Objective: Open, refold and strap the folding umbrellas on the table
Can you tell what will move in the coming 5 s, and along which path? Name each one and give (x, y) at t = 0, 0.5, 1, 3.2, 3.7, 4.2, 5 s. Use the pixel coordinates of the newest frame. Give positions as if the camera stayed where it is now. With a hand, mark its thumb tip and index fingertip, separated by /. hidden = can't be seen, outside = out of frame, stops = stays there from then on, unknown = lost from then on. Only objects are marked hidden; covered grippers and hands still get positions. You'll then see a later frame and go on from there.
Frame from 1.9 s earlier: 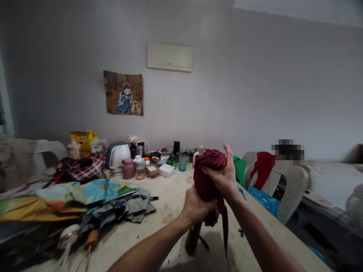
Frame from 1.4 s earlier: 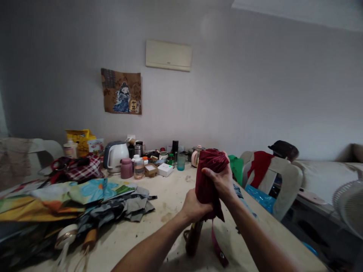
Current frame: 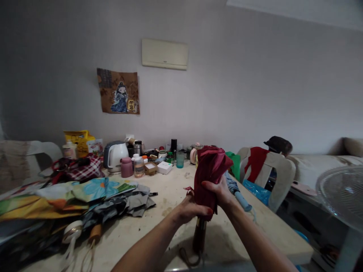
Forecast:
maroon folding umbrella with wooden handle: (206, 193) (203, 181) (196, 182) (197, 189) (203, 186) (197, 179) (191, 176)
right hand: (202, 181)/(206, 172) (201, 156)/(206, 152) (200, 159)/(202, 149) (192, 168)/(195, 162) (203, 169)/(214, 158) (194, 204)/(186, 202) (208, 194)/(209, 200)

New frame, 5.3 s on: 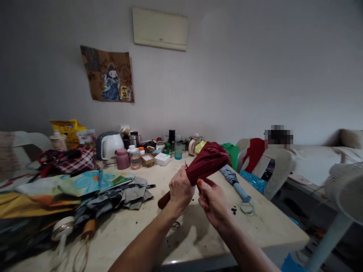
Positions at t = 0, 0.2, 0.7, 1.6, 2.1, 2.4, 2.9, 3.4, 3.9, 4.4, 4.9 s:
maroon folding umbrella with wooden handle: (197, 172) (200, 175) (200, 184) (212, 197) (226, 208) (232, 213) (233, 214) (236, 219) (232, 210) (226, 209) (196, 184)
left hand: (191, 178)/(186, 166) (188, 177)/(188, 171) (201, 202)/(205, 192) (207, 226)/(217, 185) (204, 243)/(213, 226) (206, 252)/(225, 232) (205, 253)/(214, 236) (205, 254)/(213, 241) (203, 251)/(209, 235) (202, 241)/(208, 229) (190, 203)/(202, 195)
right hand: (197, 177)/(202, 181) (196, 170)/(205, 183) (205, 179)/(209, 185) unknown

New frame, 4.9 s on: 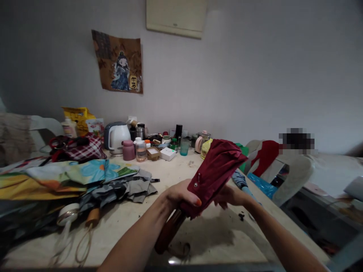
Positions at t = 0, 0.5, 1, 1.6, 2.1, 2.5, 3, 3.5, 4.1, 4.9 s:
maroon folding umbrella with wooden handle: (204, 185) (200, 182) (194, 176) (200, 184) (201, 180) (196, 180) (197, 181) stops
left hand: (198, 207)/(211, 199) (203, 201)/(208, 184) (198, 189)/(195, 176) (206, 206)/(211, 182) (205, 196)/(203, 176) (207, 198)/(207, 187) (206, 198)/(206, 182) (206, 199)/(206, 185) (205, 200)/(206, 186) (203, 197)/(203, 183)
right hand: (215, 203)/(221, 212) (229, 193)/(226, 203) (207, 182)/(209, 194) (210, 183)/(211, 195) (212, 182)/(211, 193) (212, 186)/(209, 197) (213, 185)/(209, 197) (213, 187)/(211, 197) (210, 188)/(211, 200) (207, 186)/(209, 196)

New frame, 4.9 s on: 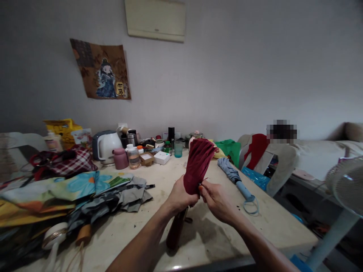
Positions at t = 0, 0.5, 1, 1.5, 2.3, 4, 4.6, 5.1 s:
maroon folding umbrella with wooden handle: (191, 184) (192, 185) (192, 184) (214, 190) (250, 179) hidden (242, 181) (242, 181)
colorful floral folding umbrella with white handle: (55, 197) (55, 197) (55, 197) (55, 197) (55, 197) (55, 197) (17, 211) (13, 120)
left hand: (197, 197)/(197, 183) (197, 198)/(198, 181) (204, 195)/(200, 175) (213, 213)/(204, 179) (211, 216)/(214, 197) (155, 233)/(165, 209) (49, 215)/(46, 214) (75, 134)/(79, 121)
right hand: (200, 186)/(202, 195) (199, 185)/(199, 194) (194, 185)/(196, 178) (210, 191)/(208, 181) (245, 179)/(246, 177) unknown

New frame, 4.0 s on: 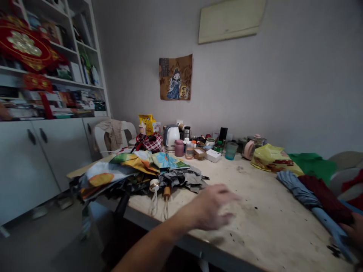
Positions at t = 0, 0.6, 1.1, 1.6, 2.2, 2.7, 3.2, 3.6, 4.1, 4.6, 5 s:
colorful floral folding umbrella with white handle: (132, 167) (126, 167) (134, 114) (229, 121) (207, 131) (207, 144) (194, 121) (204, 108) (221, 80) (209, 70) (208, 93)
left hand: (229, 216)/(236, 200) (155, 172)/(152, 171) (186, 122)/(185, 114) (242, 146)/(239, 147) (244, 159)/(243, 159) (253, 157)/(247, 156) (246, 120)/(239, 123) (239, 107)/(239, 108) (241, 92)/(247, 93) (239, 95)/(240, 96) (233, 98)/(235, 98)

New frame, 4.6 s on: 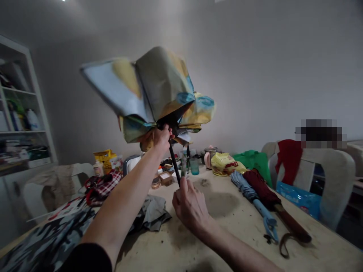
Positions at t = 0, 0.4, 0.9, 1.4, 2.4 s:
colorful floral folding umbrella with white handle: (159, 102) (163, 119) (156, 117) (139, 116) (126, 118)
left hand: (169, 125)/(168, 127) (168, 127)/(167, 128) (160, 124)/(158, 124) (142, 117)/(141, 118) (158, 131)/(159, 132)
right hand: (179, 193)/(178, 183) (172, 180)/(171, 173) (171, 200)/(169, 184) (162, 224)/(165, 194) (165, 179)/(165, 166)

